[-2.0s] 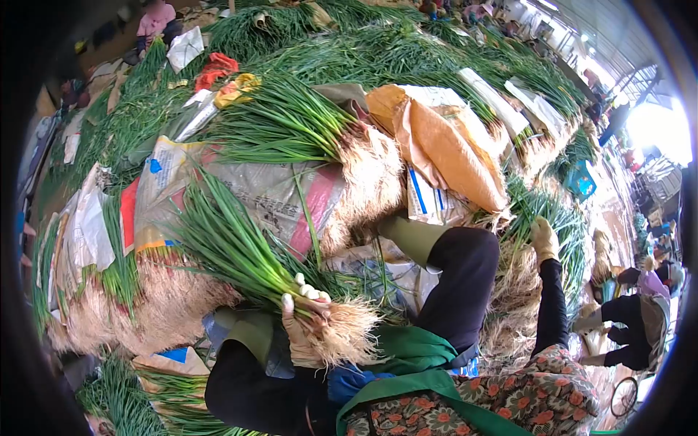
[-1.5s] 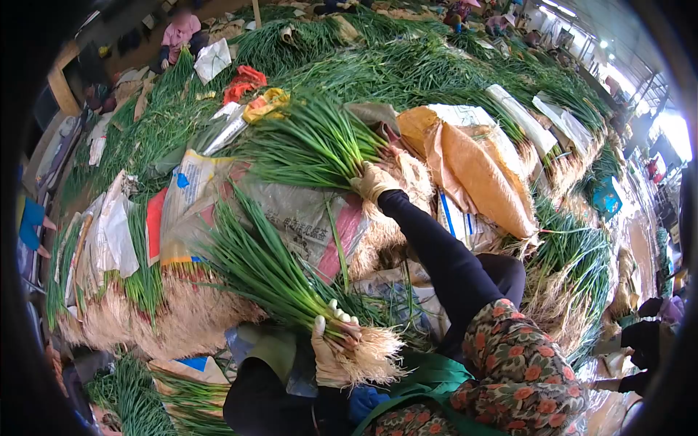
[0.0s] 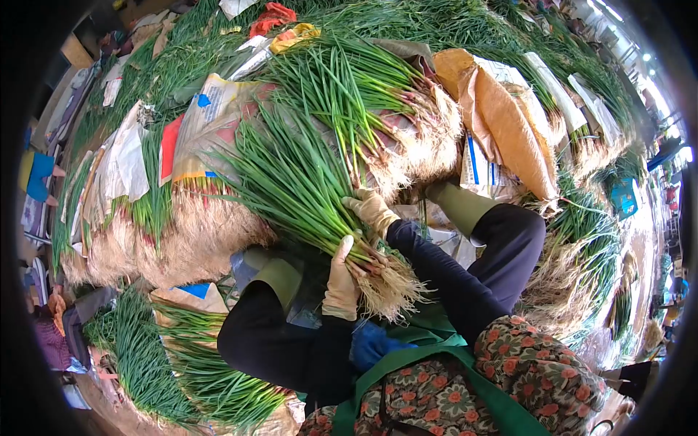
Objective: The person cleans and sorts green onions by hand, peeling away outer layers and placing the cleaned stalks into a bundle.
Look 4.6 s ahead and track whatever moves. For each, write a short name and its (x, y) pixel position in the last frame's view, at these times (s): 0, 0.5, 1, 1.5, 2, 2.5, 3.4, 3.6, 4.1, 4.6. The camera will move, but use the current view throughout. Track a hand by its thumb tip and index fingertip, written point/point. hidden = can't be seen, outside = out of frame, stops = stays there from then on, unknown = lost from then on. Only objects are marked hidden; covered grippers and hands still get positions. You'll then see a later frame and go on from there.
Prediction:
bundle of green onions: (323, 221) (318, 219) (317, 226) (319, 225) (320, 226) (300, 224) (304, 226) (309, 220) (318, 219) (316, 219)
left hand: (345, 237)/(365, 242) (329, 247)/(353, 242) (330, 250)/(353, 242) (332, 250)/(354, 241) (339, 249)/(359, 240) (310, 252)/(330, 221) (308, 257)/(334, 229) (316, 246)/(343, 221) (332, 238)/(359, 232) (319, 246)/(347, 224)
right hand: (343, 199)/(346, 194) (358, 185)/(355, 193) (343, 212)/(341, 226) (353, 190)/(350, 188) (355, 194)/(349, 201) (389, 237)/(388, 229) (358, 241)/(362, 233) (349, 173)/(354, 168) (374, 235)/(371, 231) (366, 211)/(370, 206)

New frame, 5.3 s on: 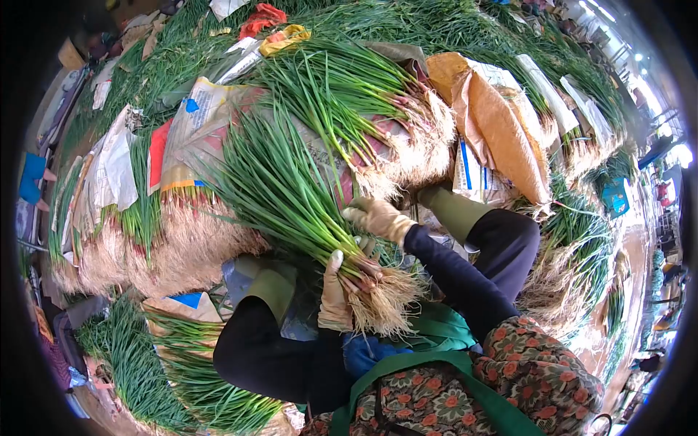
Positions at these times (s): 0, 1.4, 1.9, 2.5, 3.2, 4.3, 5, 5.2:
bundle of green onions: (314, 229) (316, 229) (309, 236) (307, 240) (314, 226) (306, 230) (307, 223) (296, 224)
left hand: (331, 250)/(358, 244) (335, 251)/(367, 255) (313, 262)/(350, 249) (307, 255)/(347, 241) (321, 251)/(362, 247) (307, 259)/(343, 240) (310, 253)/(345, 232) (308, 254)/(338, 228)
right hand: (350, 217)/(351, 209) (347, 215)/(356, 214) (342, 201)/(337, 208) (379, 248)/(381, 243) (376, 253)/(375, 250) (344, 260)/(341, 268) (380, 215)/(381, 211) (387, 182)/(385, 172)

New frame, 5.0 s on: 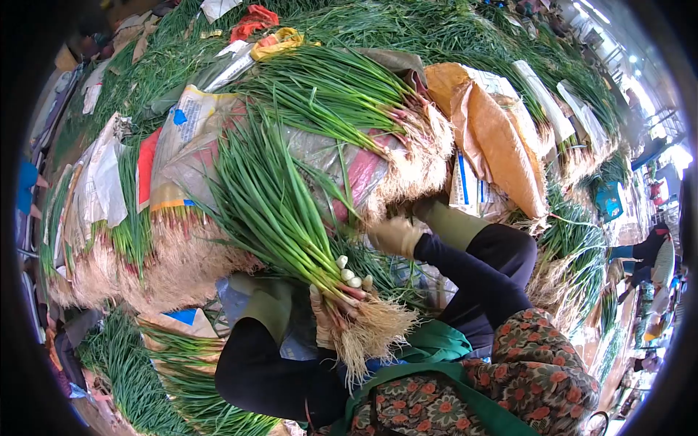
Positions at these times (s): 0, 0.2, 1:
thin green onion: (336, 196) (337, 214) (337, 214)
right hand: (377, 236)/(378, 231) (385, 203)/(382, 192) (575, 222)/(572, 225)

